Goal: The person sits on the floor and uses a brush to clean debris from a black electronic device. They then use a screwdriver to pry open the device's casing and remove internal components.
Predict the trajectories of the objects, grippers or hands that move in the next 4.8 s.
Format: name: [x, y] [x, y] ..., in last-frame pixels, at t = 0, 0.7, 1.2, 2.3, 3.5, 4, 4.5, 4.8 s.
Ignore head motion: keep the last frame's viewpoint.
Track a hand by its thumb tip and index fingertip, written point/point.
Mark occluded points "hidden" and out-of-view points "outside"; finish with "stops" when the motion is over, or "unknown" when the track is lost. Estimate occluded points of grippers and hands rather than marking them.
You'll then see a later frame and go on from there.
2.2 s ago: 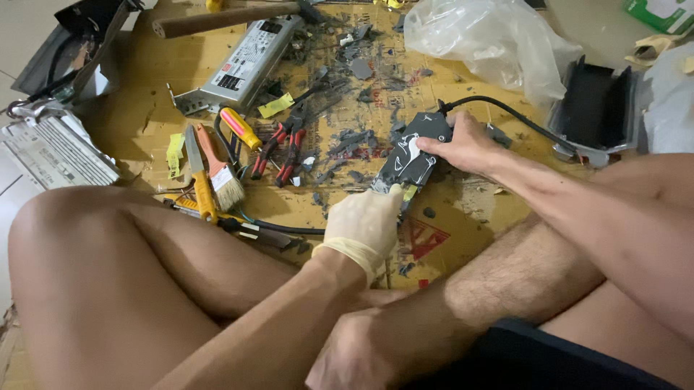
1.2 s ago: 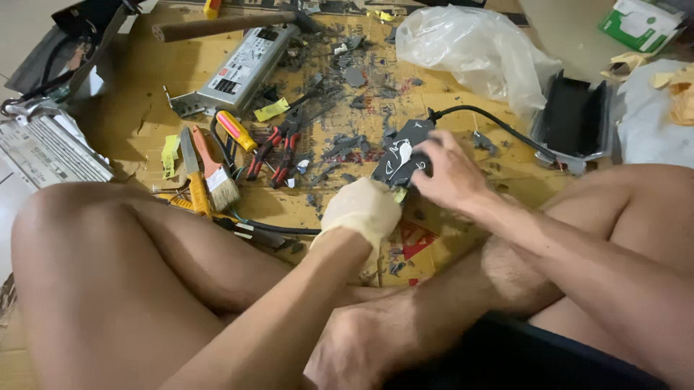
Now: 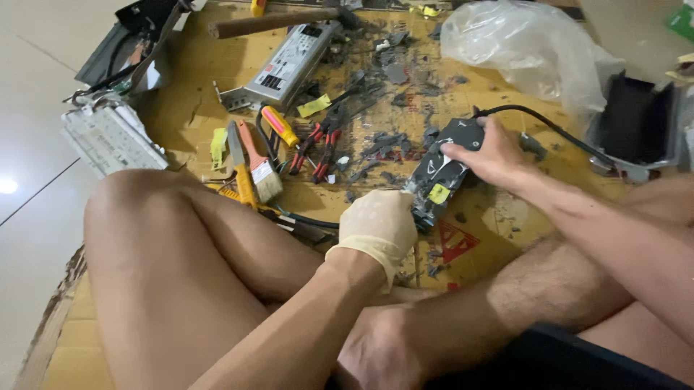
thin metal-shaft screwdriver: [409, 192] hidden hidden [407, 185] [404, 197] [414, 181] [417, 181] [424, 177]
left hand: [404, 212]/[411, 210] [419, 200]/[419, 204] [414, 189]/[422, 195] [406, 187]/[411, 197] [399, 209]/[407, 204] [409, 206]/[414, 198] [413, 206]/[415, 205] [421, 196]/[422, 197]
right hand: [443, 149]/[483, 124] [443, 154]/[480, 128] [446, 154]/[481, 126] [436, 163]/[476, 131] [420, 170]/[425, 166] [458, 163]/[489, 139] [439, 163]/[475, 139] [445, 160]/[485, 133]

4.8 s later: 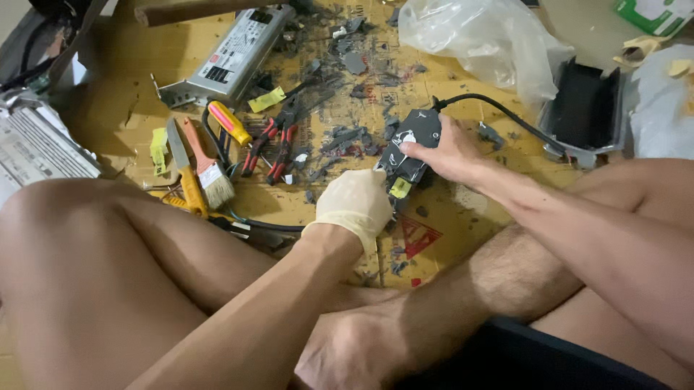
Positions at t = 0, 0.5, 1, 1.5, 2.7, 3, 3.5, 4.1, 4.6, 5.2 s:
black potted electronic device with cables: [407, 159] [410, 158] [399, 172] [415, 175] [396, 177] [401, 173] [398, 176] [394, 171] [399, 175] [394, 169]
thin metal-shaft screwdriver: [384, 171] [392, 169] [363, 192] [368, 187] [388, 183] [377, 176] [360, 164] hidden hidden [376, 167]
left hand: [381, 192]/[383, 192] [383, 172]/[383, 175] [369, 205]/[366, 212] [370, 201]/[377, 190] [393, 205]/[389, 192] [393, 184]/[398, 180] [359, 185]/[368, 180] [390, 195]/[382, 195] [364, 187]/[368, 189] [375, 177]/[379, 174]
right hand: [405, 152]/[444, 121] [406, 155]/[433, 125] [425, 152]/[394, 131] [424, 205]/[420, 153] [401, 200]/[420, 168] [430, 184]/[423, 166] [384, 187]/[411, 162] [393, 196]/[410, 158] [382, 203]/[412, 160] [404, 185]/[413, 164]

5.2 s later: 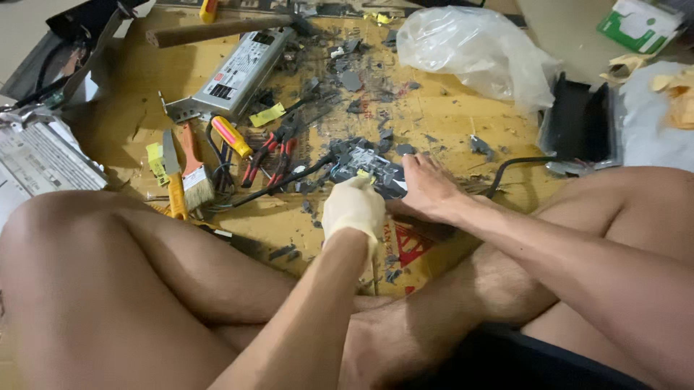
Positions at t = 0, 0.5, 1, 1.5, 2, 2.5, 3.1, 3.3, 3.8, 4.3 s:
black potted electronic device with cables: [387, 182] [384, 188] [386, 200] [386, 197] [398, 212] [392, 211] [402, 198] [396, 200] [394, 205] [400, 192]
thin metal-shaft screwdriver: [369, 180] [363, 185] [357, 191] [350, 198] [310, 201] [328, 205] [321, 201] [318, 196] [337, 208] [333, 217]
left hand: [368, 189]/[372, 186] [345, 179]/[347, 182] [352, 199]/[355, 205] [345, 208]/[348, 201] [311, 216]/[322, 219] [333, 218]/[333, 216] [321, 219]/[332, 221] [322, 217]/[324, 216] [340, 223]/[338, 222] [325, 237]/[335, 219]
right hand: [397, 197]/[405, 177] [393, 205]/[405, 190] [378, 218]/[410, 191] [368, 218]/[401, 179] [350, 196]/[366, 194] [350, 191]/[365, 175] [344, 188]/[348, 187] [340, 211]/[352, 209] [369, 218]/[367, 164] [358, 211]/[352, 188]

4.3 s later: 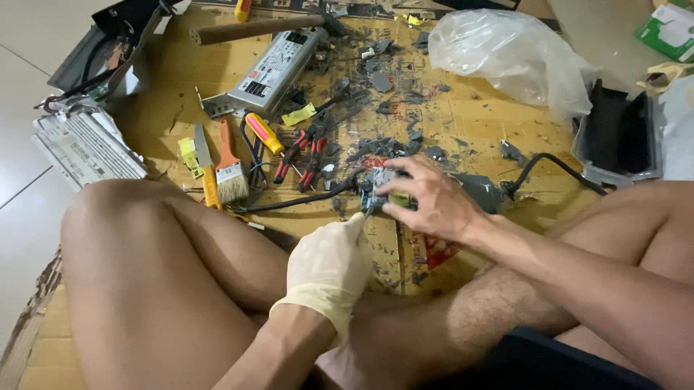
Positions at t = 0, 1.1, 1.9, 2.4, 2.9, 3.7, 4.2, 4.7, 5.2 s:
thin metal-shaft screwdriver: [365, 214] [375, 206] [379, 192] [376, 206] [370, 199] [373, 205] [373, 198] [375, 194] [382, 205]
left hand: [358, 234]/[366, 217] [375, 224]/[378, 223] [379, 216]/[379, 221] [374, 227]/[375, 227] [377, 217]/[381, 221] [374, 232]/[376, 225] [379, 227]/[377, 226] [382, 219]/[379, 221] [382, 222]/[385, 226]
right hand: [388, 210]/[382, 187] [388, 213]/[406, 169] stops

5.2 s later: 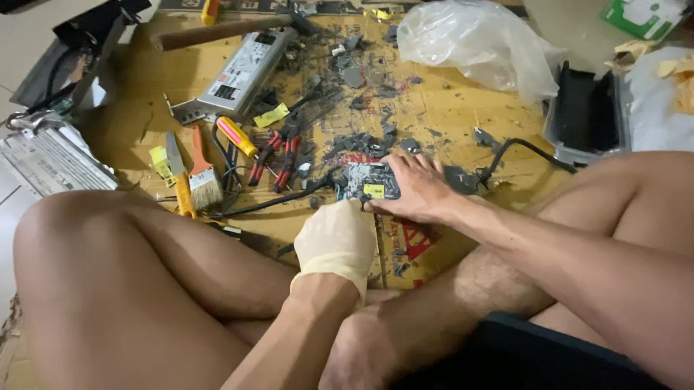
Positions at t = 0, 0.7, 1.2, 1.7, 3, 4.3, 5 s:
thin metal-shaft screwdriver: [354, 198] [355, 199] [351, 195] [350, 190] [344, 194] [336, 171] [345, 208]
left hand: [353, 215]/[359, 219] [353, 217]/[360, 215] [353, 222]/[359, 218] [350, 215]/[357, 215] [350, 212]/[356, 215] [339, 187]/[344, 188] [347, 223]/[348, 212]
right hand: [370, 203]/[381, 161] [368, 202]/[380, 163] [368, 203]/[381, 162] [364, 203]/[382, 160] [363, 205]/[380, 162] [359, 192]/[381, 163] [373, 169]/[383, 165]

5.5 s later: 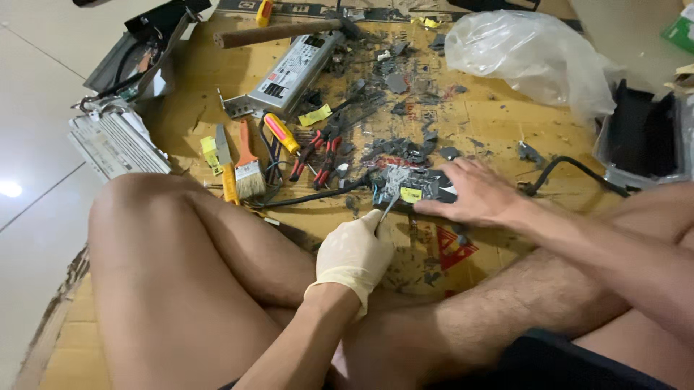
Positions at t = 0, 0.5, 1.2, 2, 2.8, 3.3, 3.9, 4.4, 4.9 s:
thin metal-shaft screwdriver: [387, 208] [409, 209] [413, 195] [404, 196] [410, 189] [406, 183] [411, 184] stops
left hand: [385, 226]/[386, 218] [403, 231]/[409, 214] [410, 212]/[412, 216] [403, 208]/[408, 209] [412, 200]/[419, 200] [399, 200]/[400, 197] [414, 194]/[410, 200] [421, 197]/[418, 200] [416, 195]/[418, 197]
right hand: [414, 208]/[438, 172] [425, 196]/[446, 176] [427, 202]/[440, 172] [423, 203]/[440, 174] [426, 196]/[442, 171] [427, 198]/[442, 173] [418, 199]/[442, 175] [426, 195]/[444, 173] [428, 194]/[443, 173]

